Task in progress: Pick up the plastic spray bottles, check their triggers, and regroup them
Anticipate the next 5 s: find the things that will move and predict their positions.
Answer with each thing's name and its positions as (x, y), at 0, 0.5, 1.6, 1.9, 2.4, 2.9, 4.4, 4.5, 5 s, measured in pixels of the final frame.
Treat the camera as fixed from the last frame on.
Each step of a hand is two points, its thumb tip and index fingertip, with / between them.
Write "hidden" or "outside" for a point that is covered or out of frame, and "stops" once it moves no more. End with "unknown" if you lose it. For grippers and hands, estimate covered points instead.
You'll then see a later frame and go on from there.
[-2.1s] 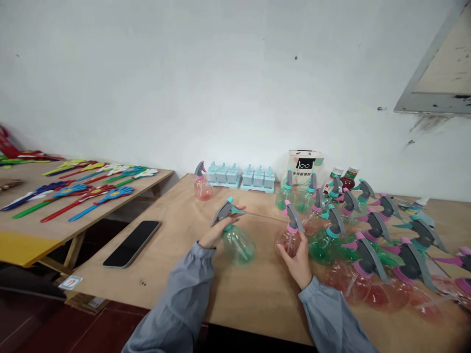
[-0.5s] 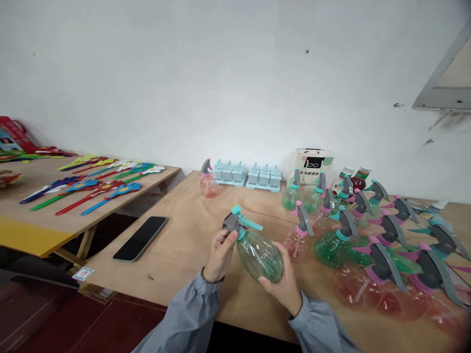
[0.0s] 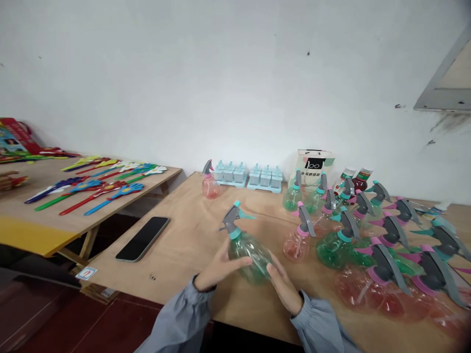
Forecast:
green spray bottle: (247, 249) (195, 198) (200, 196) stops
pink spray bottle: (298, 239) (298, 239) (291, 237) (268, 236) (250, 246) hidden (256, 255) (258, 251) (252, 243)
green spray bottle: (293, 195) (293, 195) (293, 195) (293, 195) (292, 195) (298, 236) (301, 245) stops
left hand: (246, 254)/(243, 231) (204, 202)/(194, 191) unknown
right hand: (268, 265)/(257, 249) (296, 265)/(292, 257) (297, 254)/(304, 240) (293, 219)/(297, 214) (284, 198)/(299, 193) (290, 243)/(307, 231) (292, 252)/(309, 237) stops

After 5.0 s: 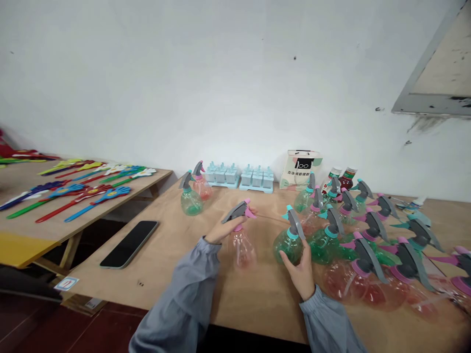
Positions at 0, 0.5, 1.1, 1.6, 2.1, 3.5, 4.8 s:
pink spray bottle: (241, 242) (168, 223) (174, 217) stops
green spray bottle: (289, 242) (288, 243) (287, 242) (283, 238) (267, 250) (258, 255) (261, 252)
pink spray bottle: (348, 275) (348, 275) (348, 275) (348, 275) hidden (291, 234) (291, 234)
left hand: (247, 219)/(250, 208) (174, 201)/(168, 204) (172, 202)/(148, 194) (290, 242)/(270, 209) (273, 221)/(277, 216) (264, 228)/(270, 224) (265, 224)/(269, 221)
right hand: (282, 250)/(298, 235) (282, 251)/(297, 235) (280, 250)/(296, 235) (273, 251)/(287, 232) unknown

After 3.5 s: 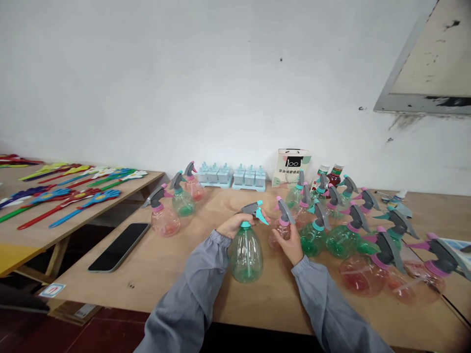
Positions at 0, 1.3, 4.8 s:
green spray bottle: (246, 249) (249, 246) (138, 242)
pink spray bottle: (282, 229) (282, 230) (249, 243)
green spray bottle: (313, 235) (313, 235) (285, 227)

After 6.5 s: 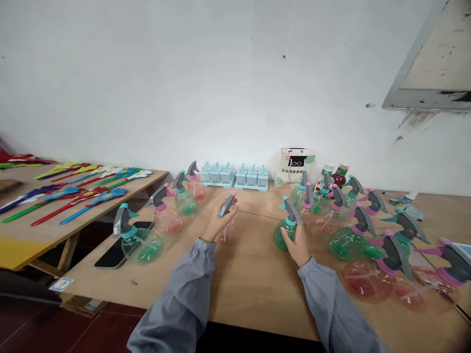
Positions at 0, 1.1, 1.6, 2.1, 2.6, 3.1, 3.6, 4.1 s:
pink spray bottle: (227, 222) hidden (216, 181) stops
green spray bottle: (287, 228) (284, 230) (282, 230) (262, 235) (251, 242) (252, 239) (250, 242) (250, 242)
pink spray bottle: (306, 211) (306, 211) (306, 211) (306, 211) (305, 214) (301, 222) (291, 228) (290, 228)
right hand: (283, 228)/(289, 218) (280, 230)/(285, 221) (279, 232)/(283, 220) (276, 237)/(277, 221) (299, 206)/(311, 196) (296, 218)/(300, 209) (288, 225)/(291, 215) (287, 227)/(291, 215)

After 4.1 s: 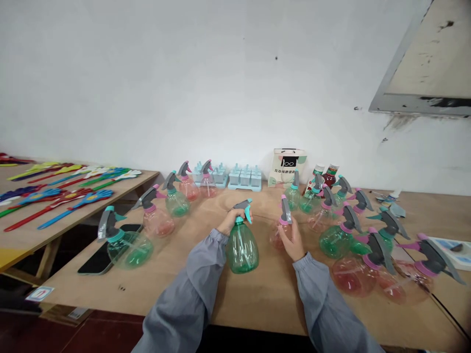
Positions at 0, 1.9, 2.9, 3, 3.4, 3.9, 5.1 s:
green spray bottle: (242, 242) (199, 196) stops
pink spray bottle: (283, 227) (281, 229) (247, 238) (246, 241) (244, 236) (246, 242) (247, 241)
green spray bottle: (292, 193) (292, 193) (292, 194) (292, 193) (285, 217) (285, 235) (285, 236)
left hand: (245, 216)/(250, 214) (209, 190)/(192, 182) (258, 217)/(258, 211) (257, 217)/(259, 210) (251, 214)/(259, 205) (253, 219)/(264, 213) (253, 218)/(257, 214)
right hand: (280, 227)/(283, 214) (279, 228)/(282, 216) (287, 187)/(301, 185) (286, 187)/(298, 185) (280, 215)/(289, 208) (280, 234)/(287, 224) (280, 234)/(285, 227)

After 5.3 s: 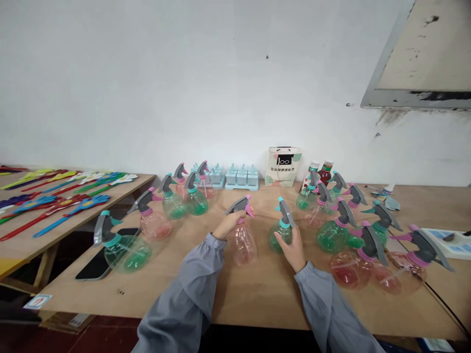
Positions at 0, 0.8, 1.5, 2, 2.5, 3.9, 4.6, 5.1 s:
pink spray bottle: (244, 237) (182, 216) stops
green spray bottle: (281, 232) (282, 232) (278, 233) (264, 238) (250, 240) (242, 248) (242, 247) (234, 248)
pink spray bottle: (355, 265) (355, 265) (355, 265) (355, 265) (353, 265) (274, 223) stops
left hand: (248, 216)/(251, 212) (186, 197)/(181, 197) (210, 214)/(189, 201) (273, 226)/(264, 205) (263, 225)/(264, 211) (247, 223)/(253, 219) stops
right hand: (277, 232)/(282, 224) (277, 232)/(283, 222) (276, 232)/(281, 222) (314, 266)/(307, 247) (346, 269)/(360, 261) (272, 228)/(277, 216) stops

